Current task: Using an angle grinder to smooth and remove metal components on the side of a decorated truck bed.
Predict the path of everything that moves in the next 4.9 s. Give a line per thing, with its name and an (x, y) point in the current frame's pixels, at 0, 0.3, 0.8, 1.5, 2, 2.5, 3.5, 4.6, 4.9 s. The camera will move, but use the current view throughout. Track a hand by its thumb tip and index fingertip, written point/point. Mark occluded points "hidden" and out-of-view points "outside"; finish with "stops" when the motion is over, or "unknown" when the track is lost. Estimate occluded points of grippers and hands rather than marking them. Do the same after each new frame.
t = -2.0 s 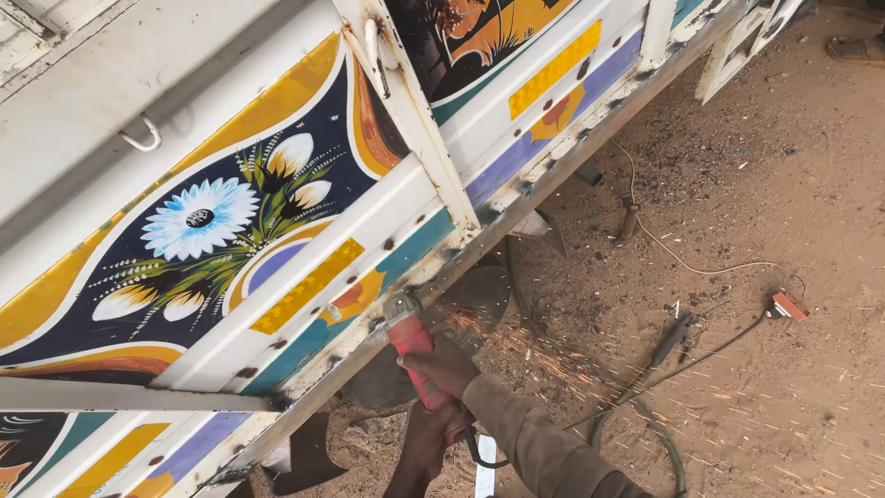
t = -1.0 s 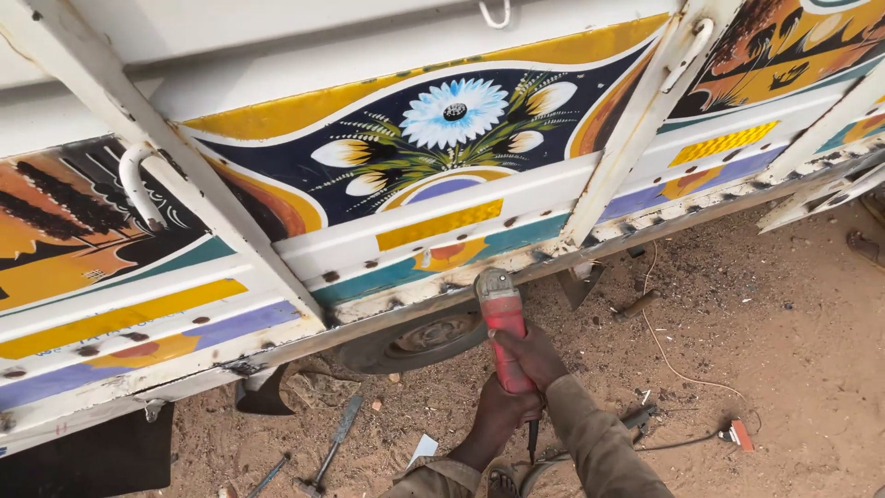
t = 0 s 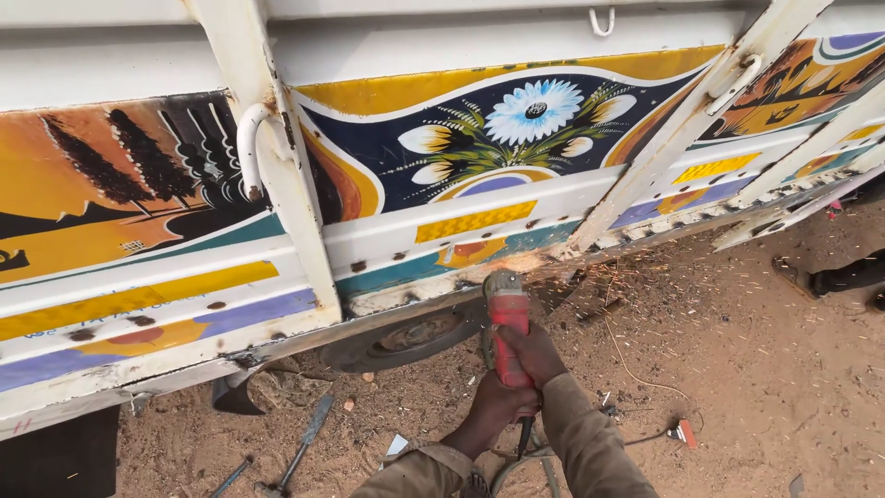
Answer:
red angle grinder: (510, 328) (503, 327) (499, 326) (495, 326) (468, 333) (466, 338) (438, 343) (467, 321) (460, 321)
left hand: (535, 393)/(533, 382) (535, 395)/(531, 384) (534, 391)/(528, 378) (523, 391)/(519, 376) (506, 396)/(501, 384) (503, 404)/(496, 390) (478, 408)/(470, 400) (488, 386)/(487, 377) (484, 386)/(482, 381)
right hand: (500, 330)/(501, 329) (494, 329)/(493, 329) (491, 330)/(497, 327) (484, 327)/(486, 325) (458, 337)/(460, 332) (459, 343)/(467, 338) (431, 351)/(439, 340) (456, 325)/(456, 318) (451, 327)/(451, 324)

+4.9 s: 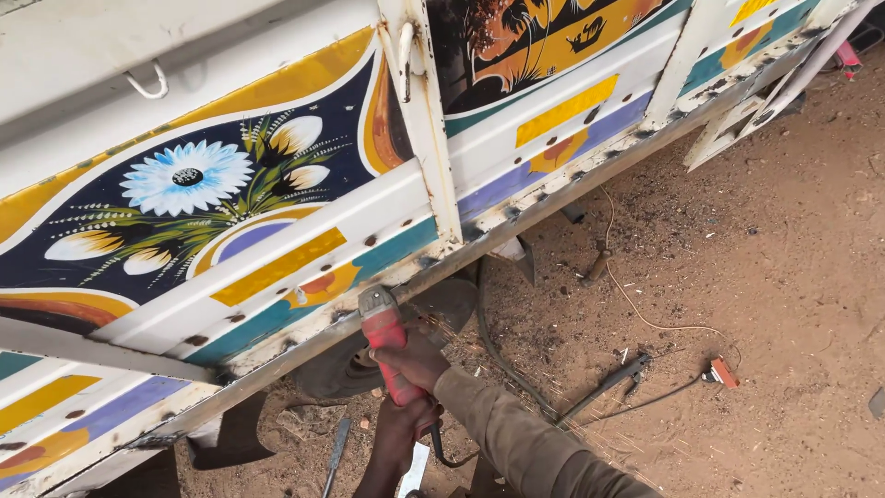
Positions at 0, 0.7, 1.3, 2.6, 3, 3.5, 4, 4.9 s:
red angle grinder: (389, 343) (389, 342) (396, 341) (394, 343) (401, 338) (463, 311) (481, 281) (465, 294)
left hand: (427, 401)/(430, 394) (428, 397)/(430, 388) (431, 396)/(433, 387) (432, 394)/(439, 387) (435, 390)/(441, 383) (502, 368)/(499, 358) (524, 332)/(522, 324) (508, 345)/(504, 338)
right hand: (374, 354)/(380, 349) (378, 352)/(383, 343) (383, 350)/(389, 345) (383, 353)/(388, 352) (388, 349)/(394, 347) (450, 321)/(452, 317) (469, 290)/(475, 286) (456, 301)/(465, 294)

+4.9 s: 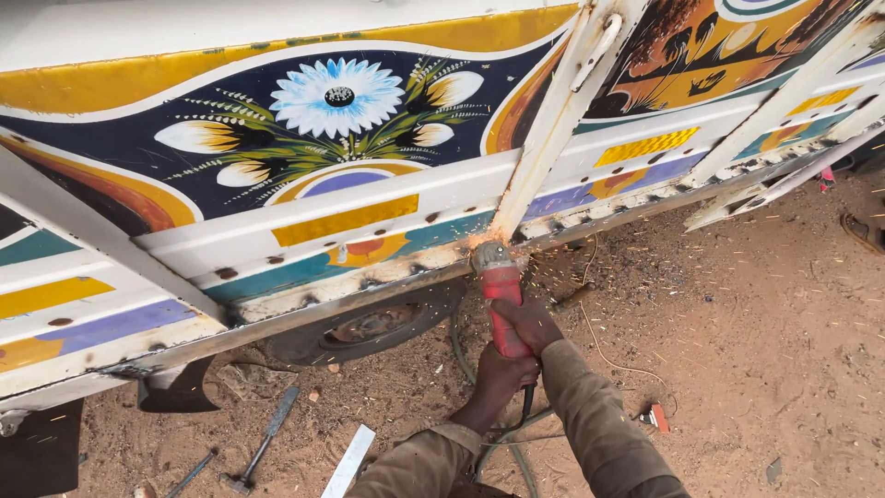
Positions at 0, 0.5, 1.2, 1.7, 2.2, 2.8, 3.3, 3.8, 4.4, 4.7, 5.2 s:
red angle grinder: (503, 299) (505, 295) (501, 292) (498, 293) (494, 295) (492, 293) (489, 293) (484, 293) (480, 291) (474, 292) (481, 286)
left hand: (535, 361)/(532, 352) (536, 356)/(531, 343) (532, 355)/(529, 346) (530, 354)/(527, 347) (526, 356)/(522, 344) (524, 353)/(521, 346) (521, 354)/(517, 342) (519, 352)/(513, 338) (516, 352)/(510, 338) stops
right hand: (495, 303)/(499, 299) (497, 300)/(497, 300) (493, 297)/(493, 295) (493, 294)/(495, 285) (487, 297)/(488, 292) (482, 297)/(481, 301) (482, 298)/(479, 294) (477, 296)/(485, 292) (473, 298)/(471, 295) (468, 296)/(468, 303) (473, 290)/(475, 288)

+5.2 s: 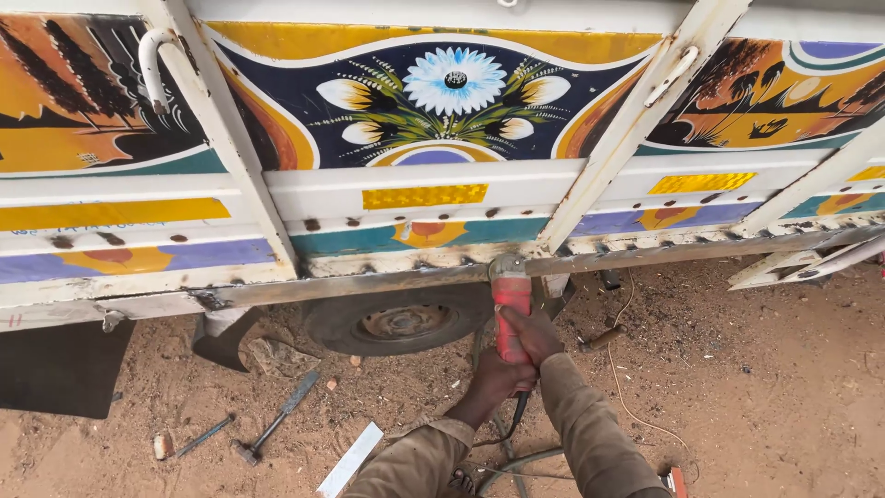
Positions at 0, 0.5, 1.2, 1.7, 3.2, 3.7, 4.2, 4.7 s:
red angle grinder: (512, 306) (497, 313) (480, 320) (471, 318) (486, 327) stops
left hand: (533, 371)/(530, 362) (509, 382)/(509, 372) (483, 393)/(486, 378) (472, 388)/(473, 380) (489, 391)/(490, 387) (491, 390)/(493, 388) (497, 390)/(501, 385) (499, 391)/(502, 386)
right hand: (503, 308)/(505, 307) (487, 313)/(491, 310) (471, 322)/(468, 326) (466, 318)/(473, 316) (486, 329)/(482, 327) (487, 327)/(486, 322) (483, 329)/(488, 328) (490, 331)/(488, 331)

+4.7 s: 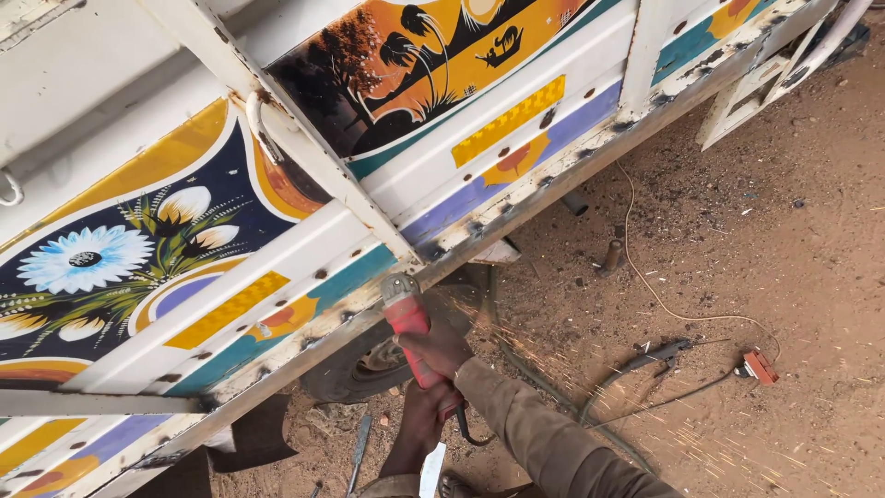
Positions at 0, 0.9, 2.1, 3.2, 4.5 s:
red angle grinder: (412, 331) (416, 330) (418, 328) (440, 323) (439, 310)
left hand: (449, 383)/(454, 374) (455, 380)/(460, 370) (459, 378)/(465, 370) (496, 365)/(490, 354) (478, 370)/(473, 353)
right hand: (399, 340)/(410, 335) (404, 341)/(413, 335) (407, 342)/(417, 338) (429, 335)/(436, 322) (432, 317)/(440, 311)

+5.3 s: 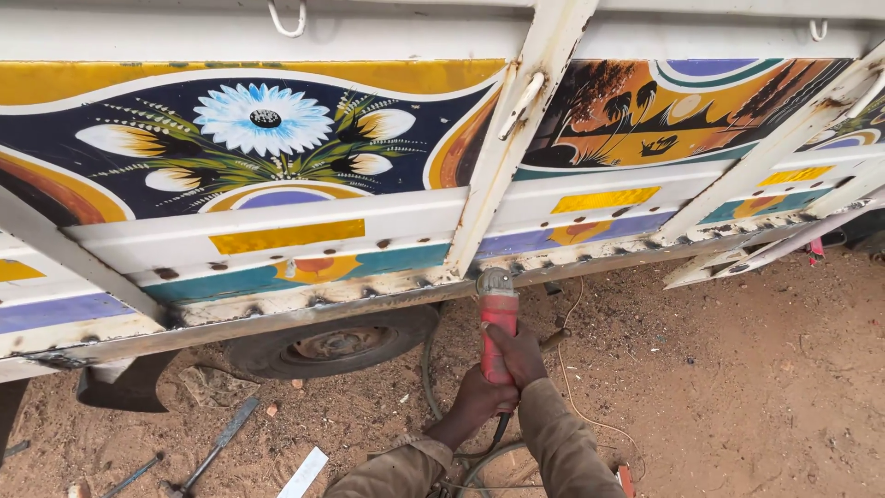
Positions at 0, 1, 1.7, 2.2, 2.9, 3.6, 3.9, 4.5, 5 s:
red angle grinder: (498, 324) (497, 325) (496, 329) (512, 345) (537, 334) (529, 312) stops
left hand: (516, 392)/(513, 377) (514, 393)/(510, 380) (515, 398)/(508, 379) (518, 421)/(513, 403) (548, 409)/(540, 387) (565, 372)/(556, 359) stops
right hand: (488, 327)/(491, 326) (488, 327)/(488, 330) (487, 332)/(489, 331) (506, 348)/(508, 347) (526, 337)/(531, 330) (519, 322)/(525, 313) stops

